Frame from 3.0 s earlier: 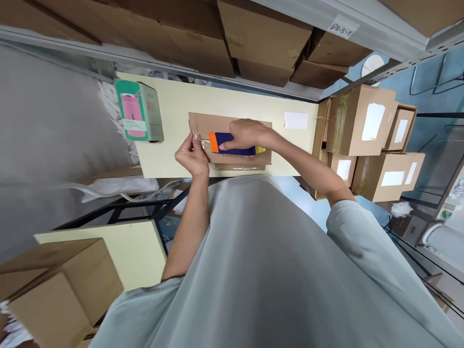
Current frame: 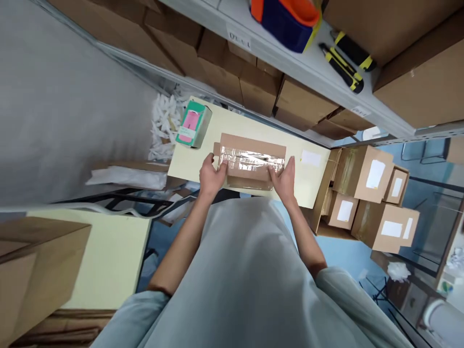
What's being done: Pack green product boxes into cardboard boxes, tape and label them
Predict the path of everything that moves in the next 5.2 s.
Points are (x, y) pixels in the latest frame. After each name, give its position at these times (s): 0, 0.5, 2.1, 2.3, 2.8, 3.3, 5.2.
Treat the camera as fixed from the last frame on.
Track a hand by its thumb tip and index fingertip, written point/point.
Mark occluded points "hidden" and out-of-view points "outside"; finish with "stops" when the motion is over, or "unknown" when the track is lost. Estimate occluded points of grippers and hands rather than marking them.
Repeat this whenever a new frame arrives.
small cardboard shipping box: (250, 162) (252, 166) (246, 153) (245, 144) (247, 151) (248, 153) (184, 207)
right hand: (269, 164)/(288, 152) (271, 162)/(284, 160) (273, 155)/(282, 154) (272, 159)/(284, 152) (272, 179)/(289, 167) (267, 156)/(265, 143) (211, 183)/(193, 172)

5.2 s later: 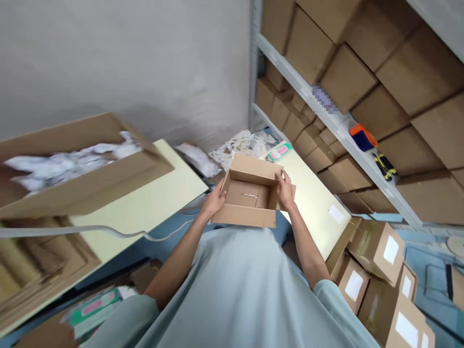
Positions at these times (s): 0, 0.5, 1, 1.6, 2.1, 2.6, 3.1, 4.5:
small cardboard shipping box: (251, 192) (148, 216) (107, 212) (50, 212) (46, 216) (46, 216) (49, 213) (49, 213)
clear plastic wrap: hidden hidden hidden hidden hidden (57, 162) (10, 142) (32, 214)
left hand: (228, 192)/(225, 178) (112, 239)/(95, 228) (68, 245)/(39, 246) outside (5, 208)/(25, 201) (5, 209)/(25, 199) (31, 203)/(2, 188) (56, 208)/(72, 199)
right hand: (280, 186)/(275, 174) (181, 182)/(168, 171) (141, 177)/(120, 168) (112, 174)/(108, 170) (60, 175)/(60, 160) (88, 160)/(77, 156) (47, 144)/(49, 136) (52, 224)/(52, 210)

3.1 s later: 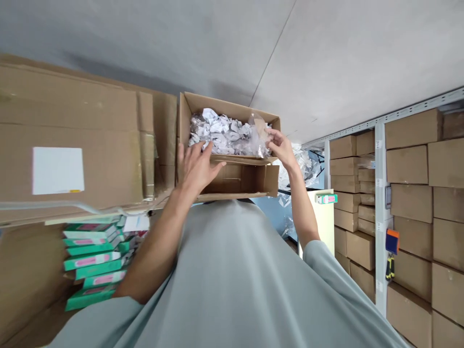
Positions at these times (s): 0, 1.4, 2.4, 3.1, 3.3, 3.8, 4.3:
clear plastic wrap: (259, 135) (232, 182) (238, 178) (223, 179) stops
white packing scrap: hidden hidden (245, 135) (239, 133) (240, 135) (244, 180) (245, 176)
left hand: (224, 162)/(217, 142) (231, 173)/(234, 168) (233, 181)/(230, 178) (234, 184)/(229, 188) (232, 185)/(227, 187) (235, 197)/(235, 201) (237, 193)/(241, 193)
right hand: (264, 141)/(262, 131) (240, 194)/(236, 179) (250, 182)/(253, 177) (242, 148)/(242, 133) (244, 138)/(239, 129) (253, 183)/(246, 175) (250, 183)/(252, 182)

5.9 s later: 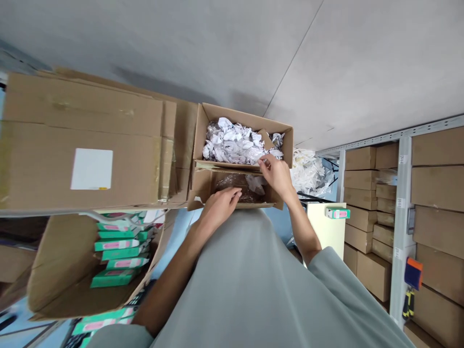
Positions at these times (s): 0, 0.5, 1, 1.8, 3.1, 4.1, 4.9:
small cardboard shipping box: (236, 187) (236, 187) (239, 189) (243, 189) (326, 259) (348, 260) (347, 259)
small crumpled paper wad: hidden (248, 139) (258, 155) (285, 212) stops
left hand: (238, 194)/(243, 191) (236, 193)/(242, 193) (233, 195)/(239, 192) (215, 200)/(205, 189) (308, 247)/(318, 236) (338, 226)/(342, 220) (339, 224)/(337, 216)
right hand: (257, 161)/(257, 164) (242, 150)/(247, 144) (258, 160)/(259, 156) (277, 198)/(277, 198) (337, 285)/(330, 285) (357, 289)/(352, 287) (348, 274)/(345, 271)

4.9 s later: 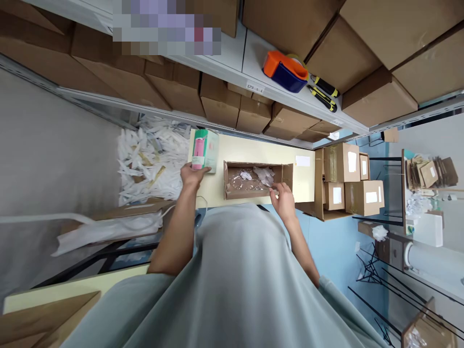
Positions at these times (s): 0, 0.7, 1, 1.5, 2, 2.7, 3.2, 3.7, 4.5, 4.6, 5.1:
small cardboard shipping box: (257, 180) (257, 182) (257, 182) (259, 181) (255, 179) (240, 210) outside outside outside outside outside
green and pink product box: (204, 151) (248, 183) (251, 179) (244, 183) outside stops
left hand: (213, 166)/(202, 164) (246, 194)/(246, 178) (240, 186)/(246, 175) (243, 186)/(246, 173) (225, 188)/(220, 188) (206, 245)/(204, 242) outside outside outside outside outside
right hand: (271, 188)/(269, 186) (272, 199)/(268, 201) (271, 196)/(267, 197) (278, 194)/(274, 195) (286, 185)/(286, 187) (275, 206)/(274, 207) (182, 308)/(189, 299) outside outside outside outside

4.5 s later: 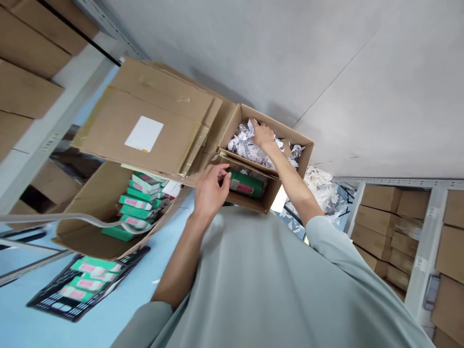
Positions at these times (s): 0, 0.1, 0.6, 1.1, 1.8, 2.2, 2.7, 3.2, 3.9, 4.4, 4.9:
crumpled white paper ball: (252, 128) (251, 128) (267, 159) (259, 192) (260, 199) stops
crumpled white paper ball: hidden hidden hidden hidden (243, 135) (266, 155) (248, 190) (248, 195) stops
crinkled clear plastic piece: hidden hidden hidden hidden hidden hidden hidden (250, 144) (263, 151) (243, 187) (247, 183)
left hand: (228, 173)/(229, 167) (225, 174)/(227, 167) (219, 175)/(224, 167) (226, 177)/(235, 171) (216, 180)/(222, 174) (218, 176)/(224, 170) (222, 173)/(227, 168) (217, 176)/(222, 171) (231, 180)/(230, 163) (232, 185)/(238, 177) (236, 192)/(243, 188)
right hand: (254, 136)/(254, 121) (254, 135)/(251, 120) (258, 167)/(257, 154) (255, 197)/(260, 180) (240, 136)/(243, 131) (247, 156)/(250, 151) (249, 191)/(248, 183) (255, 142)/(253, 140) (269, 157)/(268, 156) (250, 200)/(250, 182) unknown

